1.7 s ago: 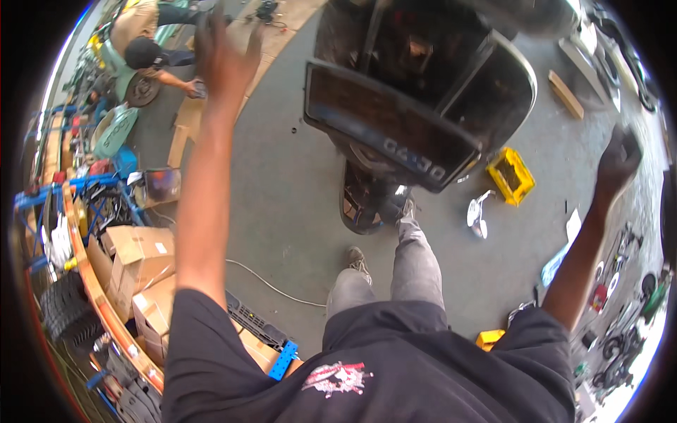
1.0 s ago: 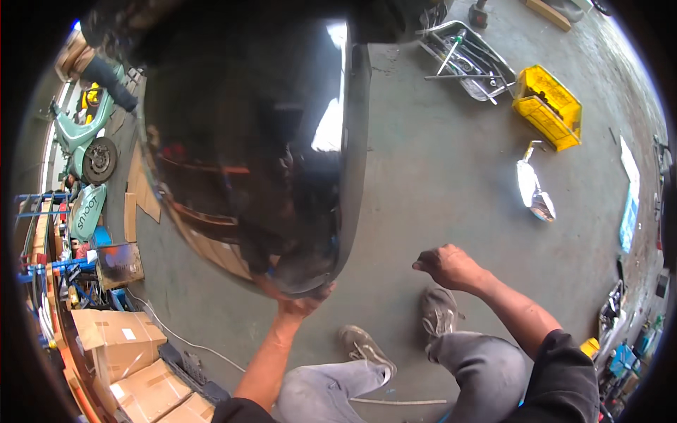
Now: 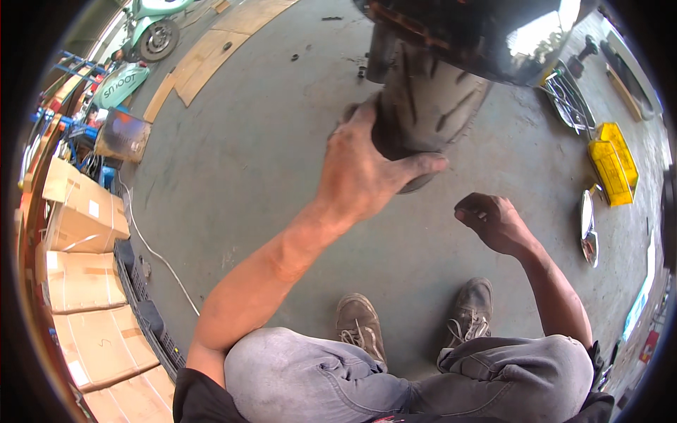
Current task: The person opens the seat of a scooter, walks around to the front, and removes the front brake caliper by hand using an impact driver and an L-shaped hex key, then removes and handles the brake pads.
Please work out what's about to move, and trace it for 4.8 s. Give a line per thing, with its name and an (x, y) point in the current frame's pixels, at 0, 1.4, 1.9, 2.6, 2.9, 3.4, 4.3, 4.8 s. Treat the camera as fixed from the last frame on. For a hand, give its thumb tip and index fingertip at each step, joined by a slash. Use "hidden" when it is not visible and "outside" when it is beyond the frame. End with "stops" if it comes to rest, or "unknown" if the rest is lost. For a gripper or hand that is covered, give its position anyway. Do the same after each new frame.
scooter front wheel with black tyre: (428, 111) (447, 92) (451, 91) (453, 90) (345, 116) (379, 65) (395, 72) (395, 72)
black and red cordless impact driver: (581, 57) (581, 57) (581, 57) (581, 57) (581, 57) (581, 57) (583, 53) (608, 86)
left hand: (440, 166)/(387, 102) (464, 180)/(416, 109) (492, 209)/(458, 130) (463, 203)/(438, 105) (353, 166)/(339, 80) (286, 154)/(274, 108) (188, 203)/(168, 194) (283, 175)/(269, 187)
right hand: (463, 212)/(462, 211) (462, 222)/(463, 222) (477, 291)/(479, 292) (471, 292)/(482, 286) (473, 290)/(482, 293) (576, 247)/(579, 249) (573, 51)/(573, 54) (603, 84)/(603, 88)

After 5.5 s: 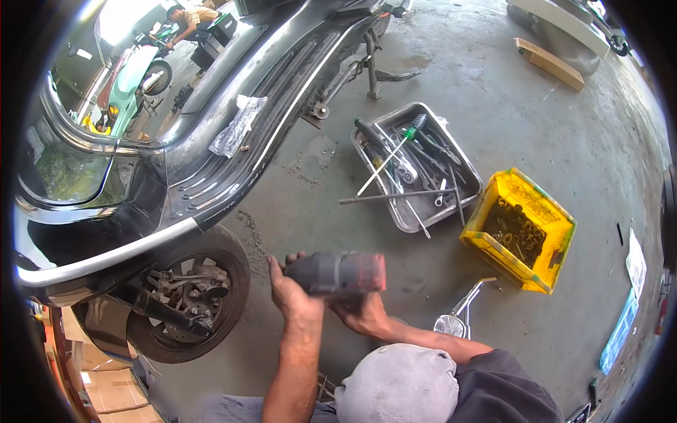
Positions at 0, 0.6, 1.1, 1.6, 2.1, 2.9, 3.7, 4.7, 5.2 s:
black and red cordless impact driver: (336, 275) (308, 313) (317, 310) (330, 314) (330, 314) (330, 314) (349, 284) (253, 312) (218, 326)
chrome socket: hidden hidden hidden hidden hidden (298, 239) (278, 283) (200, 286) (182, 286)
left hand: (271, 253)/(284, 259) (276, 270)/(285, 286) (279, 266)/(289, 280) (271, 251)/(280, 255) (314, 123)/(327, 149) (306, 246)/(296, 230) (254, 285)/(268, 279) (179, 304)/(190, 291) (167, 299)/(175, 285)
right hand: (332, 294)/(346, 266) (400, 145)/(404, 140) (410, 156)/(411, 148) (414, 165)/(416, 172) (389, 271)/(390, 268) (334, 248)/(325, 218) (338, 309)/(332, 297) (269, 330)/(259, 312) (241, 327)/(232, 313)

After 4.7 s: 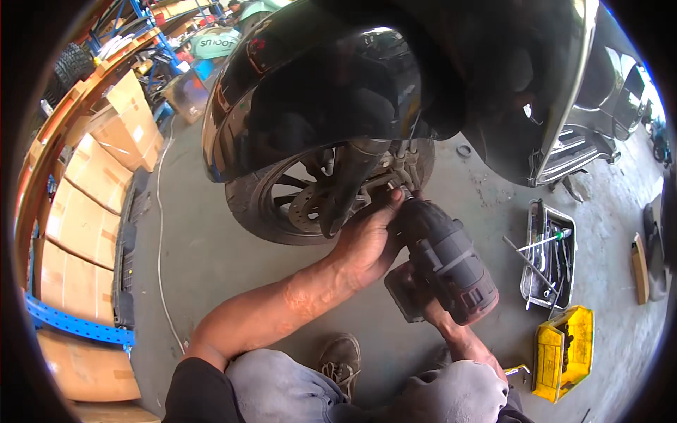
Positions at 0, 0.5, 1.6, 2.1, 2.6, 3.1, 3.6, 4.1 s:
black and red cordless impact driver: (444, 262) (430, 249) (422, 299) (414, 293) (395, 281) (399, 279) (394, 294) (382, 286)
chrome socket: (404, 194) (405, 177) (396, 240) (388, 232) (380, 223) (380, 215) (382, 238) (374, 227)
left hand: (396, 190)/(413, 190) (390, 172)/(412, 171) (382, 221)/(398, 223) (382, 223)/(393, 230) (370, 215)/(383, 217) (367, 218)/(390, 223) (375, 237)/(391, 239) (370, 226)/(378, 231)
right hand: (406, 283)/(408, 260) (404, 263)/(407, 244) (398, 305)/(408, 291) (390, 298)/(396, 281) (394, 288)/(380, 277) (375, 297)/(377, 279) (377, 299)/(383, 279) (364, 294)/(368, 279)

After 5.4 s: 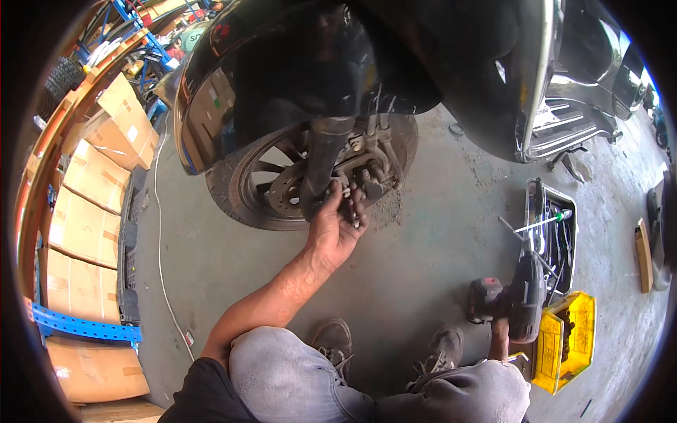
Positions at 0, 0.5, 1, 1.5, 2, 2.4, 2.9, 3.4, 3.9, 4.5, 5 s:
scooter front wheel with black tyre: (310, 172) (310, 172) (310, 172) (310, 172) (310, 172) (310, 172) (310, 172) (310, 172) (310, 172) (303, 175) (294, 177)
black and red cordless impact driver: (518, 298) (516, 301) (521, 299) (503, 305) stops
short steel bolt: (354, 221) (351, 202) (363, 193) hidden hidden hidden hidden hidden hidden (364, 255) (364, 255)
steel bolt: hidden (354, 184) hidden hidden hidden hidden hidden hidden hidden (382, 279) (382, 279)
dark brake caliper: (370, 182) (370, 182) (370, 182) (379, 165) (381, 160) (394, 162) (384, 170) (399, 195) (379, 181) (379, 180) (390, 180)
left hand: (334, 185)/(350, 189) (347, 149)/(362, 162) (362, 150)/(371, 150) (385, 163)/(383, 162) (392, 160)/(387, 155) (410, 161)/(406, 151) (379, 167)/(389, 162) (396, 181)/(405, 191) (390, 297)/(392, 282) (250, 169)/(209, 164) (263, 169)/(218, 161)
right hand: (457, 326)/(459, 322) (455, 333)/(456, 332) (457, 339)/(459, 338) (456, 288)/(460, 286) (361, 159)/(367, 148) (386, 153)/(388, 144) (387, 153)/(389, 146) (395, 197)/(396, 183) (361, 193)/(400, 149) (363, 190)/(402, 177) (374, 188)/(416, 177)

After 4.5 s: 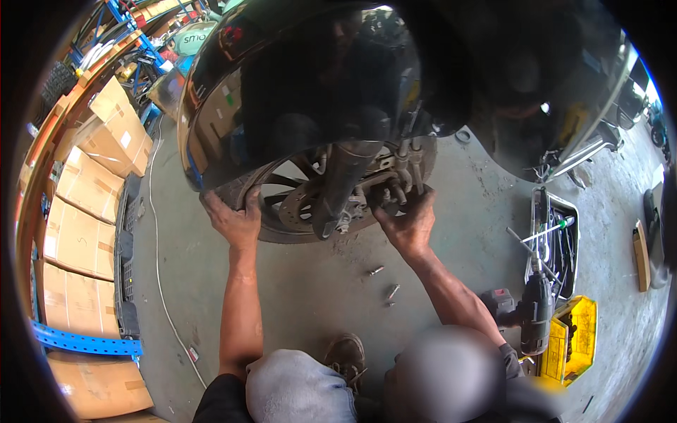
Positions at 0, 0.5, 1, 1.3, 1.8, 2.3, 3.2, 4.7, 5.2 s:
scooter front wheel with black tyre: (312, 190) (305, 197) (319, 153) (329, 157) stops
dark brake caliper: (390, 195) (401, 196) (337, 183) stops
long dark T-handle wrench: (532, 254) (532, 254) (532, 254) (532, 254) (532, 254) (532, 254) (521, 240) (279, 250) (310, 248)
left hand: (255, 185)/(209, 180) (270, 185)/(220, 177) (257, 128)/(238, 117) (262, 202)/(254, 190) (260, 278)/(257, 278) (228, 296)/(227, 291) (266, 279)/(264, 269) (291, 324)/(293, 309) (323, 325)/(318, 305)
right hand: (375, 206)/(414, 192) (387, 204)/(430, 192) (389, 220)/(392, 185) (496, 231)/(502, 226) (570, 263)/(568, 265) (531, 253)/(528, 246) (538, 260)/(535, 256) (279, 249)/(278, 253) (322, 239)/(315, 246)

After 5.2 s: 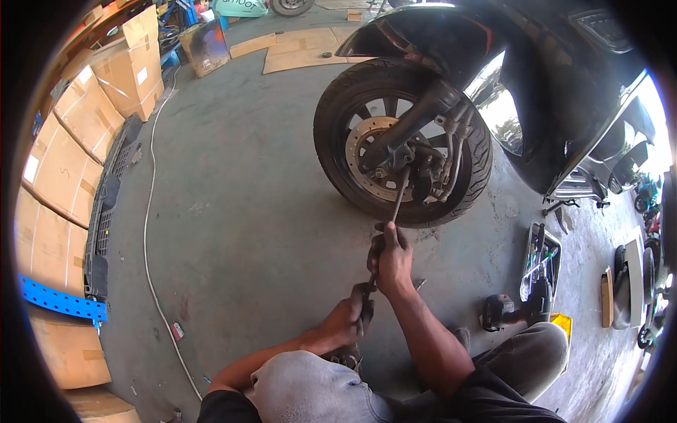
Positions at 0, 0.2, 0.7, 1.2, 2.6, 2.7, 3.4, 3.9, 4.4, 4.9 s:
long dark T-handle wrench: (390, 227) (398, 235) (381, 230) (353, 193) (433, 245) (436, 243) (390, 242) (338, 189) (338, 173) (348, 238)
left hand: (373, 306)/(368, 287) (391, 306)/(382, 283) (358, 290)/(353, 284) (299, 203)/(292, 220) (431, 322)/(436, 307) (430, 321)/(435, 309) (378, 302)/(367, 305) (262, 187)/(266, 212) (268, 151)/(272, 171) (274, 281)/(287, 296)
right hand: (394, 222)/(380, 228) (401, 211)/(391, 220) (437, 212)/(424, 218) (400, 205)/(388, 211) (416, 202)/(398, 206) (416, 203)/(402, 204) (491, 235)/(467, 242) (430, 235)/(414, 245) (431, 233)/(418, 242) (422, 201)/(438, 200)

